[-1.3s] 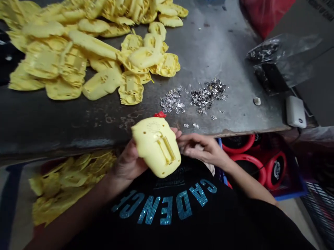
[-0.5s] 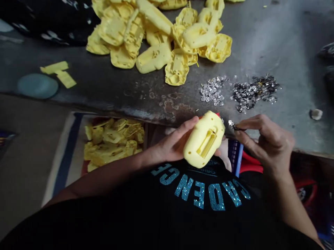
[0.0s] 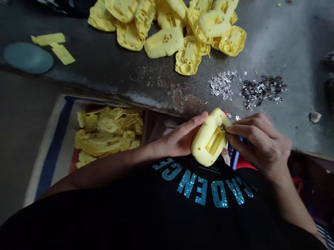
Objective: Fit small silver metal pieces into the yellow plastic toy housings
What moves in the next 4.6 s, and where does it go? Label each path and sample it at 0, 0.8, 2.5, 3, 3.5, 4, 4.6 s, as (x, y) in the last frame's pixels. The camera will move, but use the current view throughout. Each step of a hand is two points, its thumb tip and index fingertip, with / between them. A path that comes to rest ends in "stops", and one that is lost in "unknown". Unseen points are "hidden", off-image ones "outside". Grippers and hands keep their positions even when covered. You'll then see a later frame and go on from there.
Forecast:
yellow plastic toy housing: (211, 138) (211, 140) (205, 142) (207, 139) (216, 141) (208, 138) (200, 109)
small metal spring contact: (223, 128) (232, 123) (225, 122) hidden hidden (219, 134) (197, 125)
left hand: (213, 114)/(231, 122) (189, 119)/(191, 89) (206, 110)/(229, 130) (219, 144)/(225, 122) (215, 154)/(220, 133) (206, 157)/(214, 104) (187, 95)/(208, 100)
right hand: (228, 134)/(225, 132) (233, 128)/(230, 127) (232, 132)/(227, 122) (224, 126)/(225, 121) (233, 131)/(235, 126) (223, 137)/(217, 132) (253, 119)/(252, 121)

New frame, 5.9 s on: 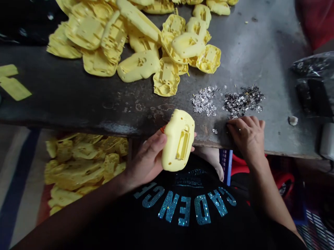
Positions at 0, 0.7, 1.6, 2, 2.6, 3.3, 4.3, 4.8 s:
yellow plastic toy housing: (178, 140) (177, 136) (174, 134) (176, 138) (193, 155) (197, 157) (200, 158) (201, 158)
small silver metal piece: hidden hidden (215, 117) (212, 126) (205, 146) (203, 148) (209, 151) (214, 153)
left hand: (164, 132)/(186, 125) (164, 130)/(179, 118) (160, 127)/(179, 115) (160, 125)/(187, 123) (182, 141)/(207, 137) (189, 141)/(212, 142) (195, 155)/(202, 135) (195, 151)/(204, 138)
right hand: (228, 124)/(228, 124) (213, 96)/(211, 96) (215, 113)/(218, 115) (207, 129)/(207, 129) (210, 149)/(204, 150) (210, 155)/(199, 153) (211, 150)/(213, 154) (217, 152)/(221, 158)

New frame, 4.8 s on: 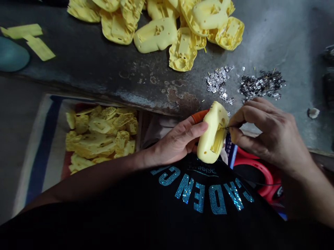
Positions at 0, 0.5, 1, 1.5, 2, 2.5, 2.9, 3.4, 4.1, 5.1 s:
yellow plastic toy housing: (213, 132) (213, 133) (212, 132) (210, 129) (214, 136) (218, 136) (213, 114) (206, 115) (195, 117) (205, 127)
small silver metal piece: (226, 128) (223, 128) (224, 124) (226, 119) hidden hidden hidden hidden (216, 111) (214, 118)
left hand: (210, 121)/(216, 115) (212, 127)/(216, 115) (212, 126)/(217, 115) (202, 115)/(218, 114) (207, 122)/(220, 118) (214, 138)/(217, 116) (214, 119)/(213, 98) unknown
right hand: (230, 127)/(234, 133) (225, 126)/(227, 130) (223, 126)/(226, 129) (232, 124)/(227, 123) (232, 132)/(226, 124) (226, 131)/(228, 135) (235, 129)/(236, 131) (239, 120)/(238, 121) (219, 116)/(217, 113) (221, 125)/(213, 119)

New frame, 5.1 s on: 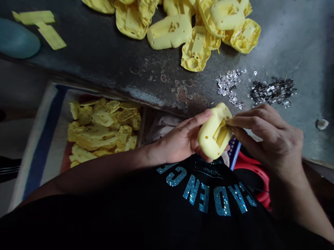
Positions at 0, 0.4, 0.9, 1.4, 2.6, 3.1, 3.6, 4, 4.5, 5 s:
yellow plastic toy housing: (215, 131) (220, 129) (235, 133) (239, 137) (218, 134) (223, 142) (223, 138) (222, 141) (220, 141) (215, 139)
left hand: (214, 108)/(231, 121) (222, 120)/(226, 112) (227, 156)/(235, 120) (231, 157)/(236, 125) (218, 115)/(229, 121) (223, 125)/(232, 127) (221, 132)/(223, 118) (221, 127)/(228, 126) (218, 124)/(231, 126) (218, 144)/(221, 128)
right hand: (232, 130)/(225, 124) (231, 129)/(233, 112) (227, 136)/(248, 113) (235, 141)/(254, 120) (242, 117)/(243, 122) (234, 131)/(241, 136) (232, 129)/(235, 136) (233, 129)/(235, 136) (238, 133)/(237, 126) (222, 133)/(230, 110)

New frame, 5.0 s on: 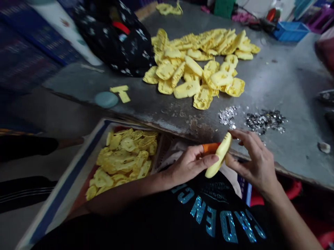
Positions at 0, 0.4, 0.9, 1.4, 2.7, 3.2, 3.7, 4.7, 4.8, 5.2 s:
yellow plastic toy housing: (219, 155) (209, 144) hidden hidden hidden hidden hidden hidden hidden hidden
yellow plastic toy housing: (187, 90) (187, 90) (183, 90) (193, 121) (219, 157) (218, 160) (217, 162) (219, 158) (220, 158) (231, 157)
small metal spring contact: hidden hidden hidden hidden (258, 138) (232, 146) (233, 148) hidden hidden hidden
left hand: (220, 156)/(224, 147) (206, 142)/(209, 146) (131, 153)/(117, 142) (189, 131)/(188, 110) (218, 137)/(228, 147) unknown
right hand: (224, 150)/(227, 133) (216, 141)/(218, 122) (188, 95)/(185, 86) (198, 130)/(196, 110) (260, 143)/(258, 143) (234, 152)/(234, 148) (237, 155)/(232, 149) (231, 153)/(230, 142) (230, 154)/(230, 144) (237, 155)/(240, 147)

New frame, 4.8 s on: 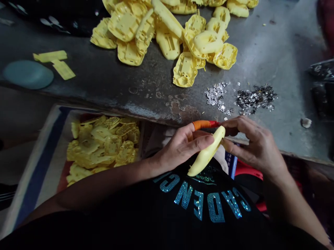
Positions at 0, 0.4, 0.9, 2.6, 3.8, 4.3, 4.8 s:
yellow plastic toy housing: (207, 151) (218, 148) (202, 156) (207, 130) (212, 141) (211, 144) (210, 139)
left hand: (216, 135)/(219, 127) (218, 159)/(226, 138) (196, 170)/(208, 128) (202, 119)/(209, 111) (211, 125)/(221, 137) (212, 131)/(220, 138) (206, 123)/(222, 128)
right hand: (219, 142)/(219, 131) (227, 142)/(231, 134) (212, 140)/(210, 140) (224, 125)/(225, 131) (224, 140)/(224, 137) (220, 140)/(220, 137) (226, 141)/(218, 134)

